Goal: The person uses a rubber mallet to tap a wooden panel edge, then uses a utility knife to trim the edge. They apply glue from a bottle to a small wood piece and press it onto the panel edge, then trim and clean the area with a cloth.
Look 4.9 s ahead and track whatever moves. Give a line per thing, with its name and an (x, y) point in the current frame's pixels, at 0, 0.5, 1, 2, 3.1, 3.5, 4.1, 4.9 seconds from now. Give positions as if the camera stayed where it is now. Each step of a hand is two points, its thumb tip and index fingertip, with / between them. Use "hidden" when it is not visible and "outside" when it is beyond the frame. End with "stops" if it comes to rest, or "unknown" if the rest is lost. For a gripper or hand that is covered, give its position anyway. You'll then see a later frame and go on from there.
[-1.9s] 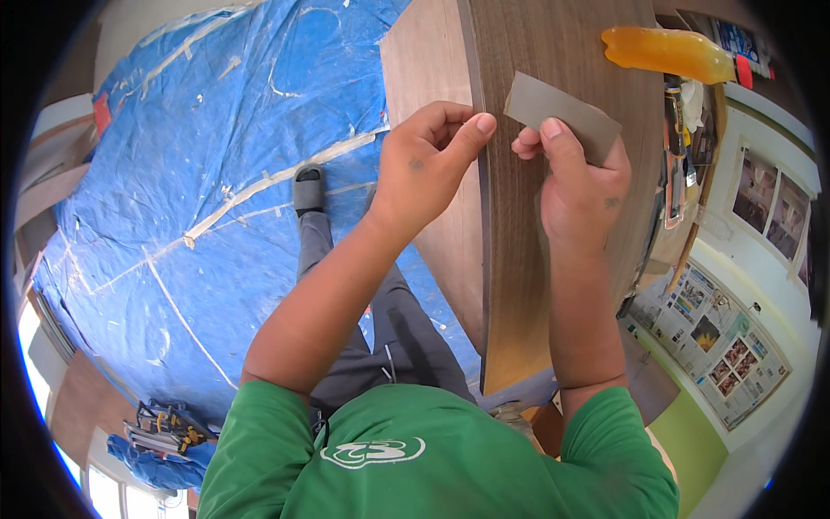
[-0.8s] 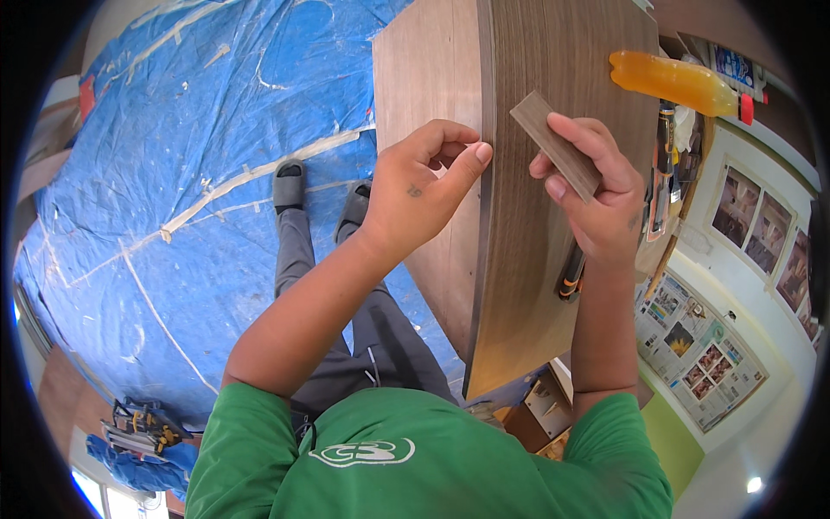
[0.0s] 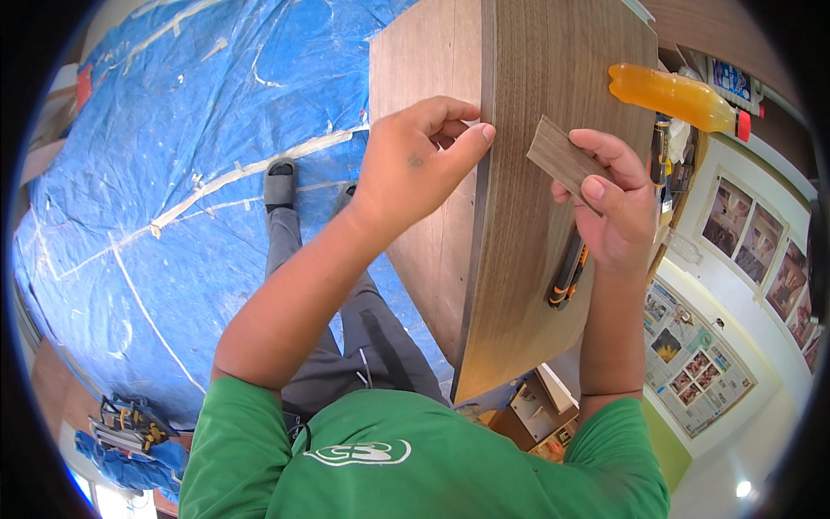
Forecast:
small wood-grain laminate strip: (568, 161) (578, 162) (572, 180) (563, 133) (534, 138) (528, 146) (529, 137) (529, 124)
left hand: (488, 132)/(470, 118) (487, 123)/(455, 127) (485, 122)/(457, 131) (499, 131)/(482, 137) (475, 154)/(476, 143) (370, 186)/(374, 176) (319, 240)/(316, 230) (318, 246)/(315, 235)
right hand: (592, 183)/(573, 128) (595, 185)/(588, 131) (586, 194)/(578, 148) (583, 119)/(544, 128) (539, 169)/(527, 123) (532, 177)/(520, 134) (538, 164)/(523, 120) (543, 147)/(523, 106)

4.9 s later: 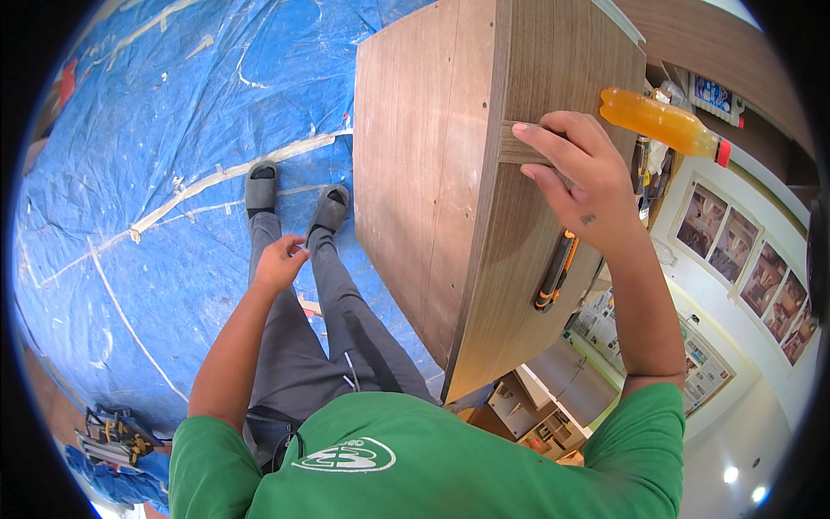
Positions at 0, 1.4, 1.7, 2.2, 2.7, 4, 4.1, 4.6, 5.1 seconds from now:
small wood-grain laminate strip: (528, 147) (533, 107) (541, 125) (536, 161) (537, 166) (515, 171) (512, 174) (510, 188) (520, 184)
right hand: (539, 168)/(525, 131) (535, 132)/(525, 91) (549, 151)/(537, 111) (544, 189)/(528, 144) (535, 170)/(536, 147) (526, 154)/(543, 159) (525, 156)/(544, 166) (524, 175)/(543, 184) (530, 160)/(541, 164)

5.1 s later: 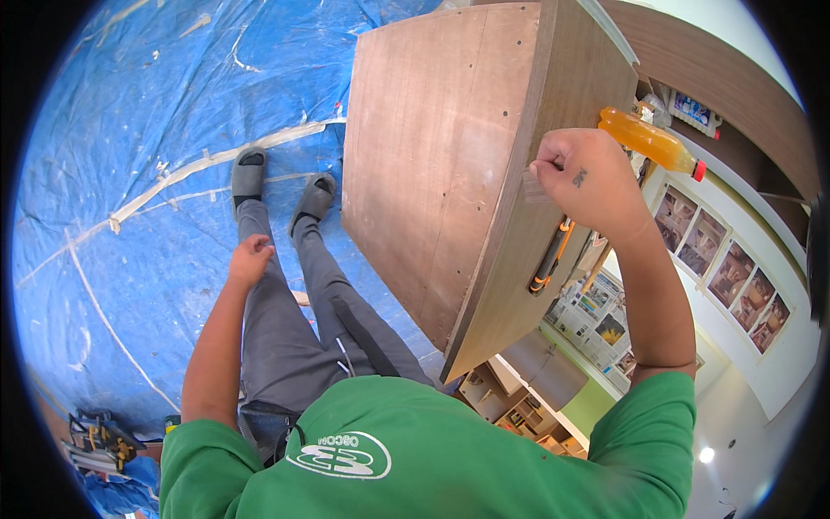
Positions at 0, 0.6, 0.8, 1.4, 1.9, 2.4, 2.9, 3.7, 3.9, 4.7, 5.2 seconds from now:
small wood-grain laminate strip: (534, 186) (549, 174) (541, 169) (538, 170) (538, 155) (539, 165) (538, 157) (565, 139) (553, 141) (554, 215) (535, 261)
left hand: (269, 249)/(265, 241) (266, 249)/(262, 241) (263, 247)/(258, 239) (262, 249)/(258, 242) (264, 248)/(260, 240) (261, 248)/(256, 241) (262, 246)/(257, 239) (252, 247)/(248, 240) (251, 247)/(245, 240) (237, 252)/(232, 245) (245, 246)/(244, 243)
right hand: (545, 167)/(553, 171) (558, 162)/(565, 167) (549, 160)/(556, 164) (545, 157)/(553, 161) (549, 140)/(560, 150) (548, 155)/(558, 162) (548, 145)/(559, 153) (558, 143)/(570, 127) (545, 159)/(553, 140) (546, 232)/(552, 213) (527, 279)/(539, 257)

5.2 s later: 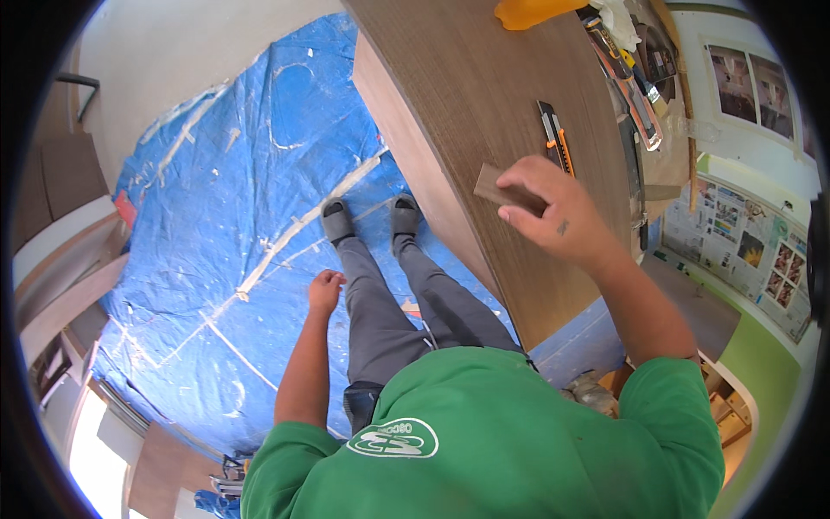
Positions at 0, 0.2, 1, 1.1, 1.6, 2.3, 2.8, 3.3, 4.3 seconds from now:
small wood-grain laminate strip: (508, 192) (509, 228) (506, 169) (507, 164) (401, 174) (373, 205) (373, 218) (376, 222) (379, 240)
amber glue bottle with red cap: (542, 8) (542, 8) (542, 8) (542, 8) (542, 8) (516, 136) (493, 141) (479, 142) (566, 27)
left hand: (339, 274)/(339, 273) (338, 267)/(342, 273) (422, 207)/(423, 203) (430, 216)/(431, 205) (408, 199)/(412, 185) (363, 221)/(378, 206) (363, 232)/(382, 217) (365, 234)/(383, 219) (360, 258)/(380, 240)
right hand: (510, 214)/(510, 186) (510, 247)/(509, 222) (522, 164)/(498, 160) (521, 155)/(495, 155) (533, 63)/(553, 45) (526, 166)/(496, 95) (534, 165)/(481, 103) (528, 152)/(467, 99) (549, 31)/(565, 14)

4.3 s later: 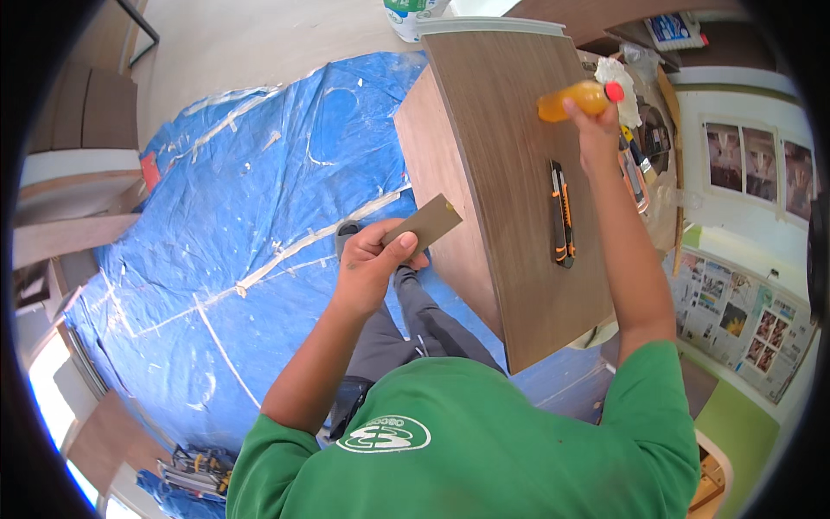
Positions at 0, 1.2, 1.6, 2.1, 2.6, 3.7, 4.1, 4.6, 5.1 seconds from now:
small wood-grain laminate strip: (424, 226) (397, 212) (398, 219) (395, 221) hidden (391, 220) (406, 193) (428, 156) (423, 158)
amber glue bottle with red cap: (578, 100) (578, 82) stops
orange and black utility knife: (560, 214) (549, 208) (497, 208) (494, 206) (490, 202) (491, 207) (492, 213) stops
left hand: (409, 235)/(422, 229) (387, 224)/(395, 217) (388, 230)/(395, 222) (385, 232)/(393, 223) unknown
right hand: (566, 102)/(580, 90) (539, 199)/(551, 173) (486, 186)/(493, 181) (480, 182)/(487, 174) (478, 176)/(487, 176) (480, 181)/(489, 180) (482, 188)/(487, 187) (475, 194)/(481, 189) (471, 196)/(477, 191)

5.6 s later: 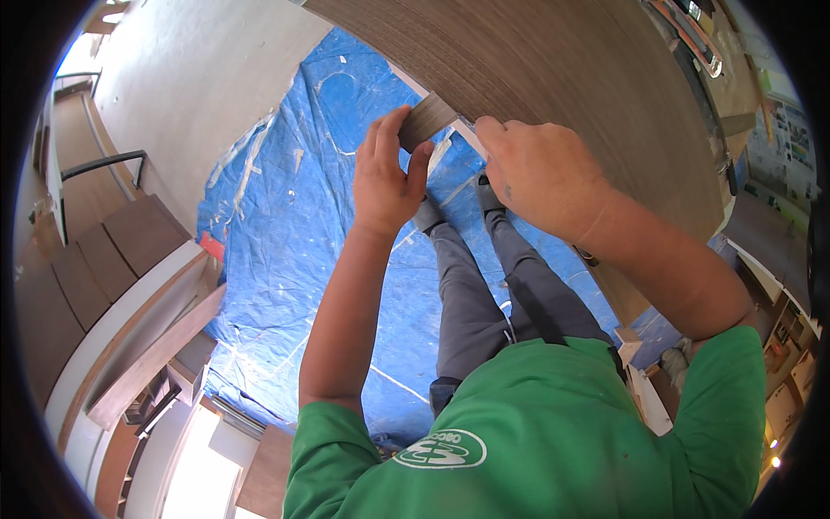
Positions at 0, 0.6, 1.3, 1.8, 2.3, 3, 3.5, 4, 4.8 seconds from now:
small wood-grain laminate strip: (425, 121) (425, 123) (393, 121) (403, 155) (406, 196) (410, 201) (415, 203) stops
orange and black utility knife: (525, 192) (524, 192) (540, 201) (533, 179) (535, 172) (543, 183) (533, 177) (535, 167) (533, 167)
left hand: (427, 144)/(406, 107) (424, 151)/(408, 109) (393, 146)/(375, 108) (414, 180)/(386, 142) (418, 215)/(392, 187) (423, 219)/(398, 193) (428, 222)/(405, 194) stops
right hand: (500, 157)/(502, 149) (500, 157)/(502, 149) (508, 165)/(511, 155) (501, 146)/(507, 138) (497, 137)/(504, 129) (506, 148)/(515, 141) (500, 148)/(504, 137) (498, 134)/(505, 125) (495, 130)/(504, 120)

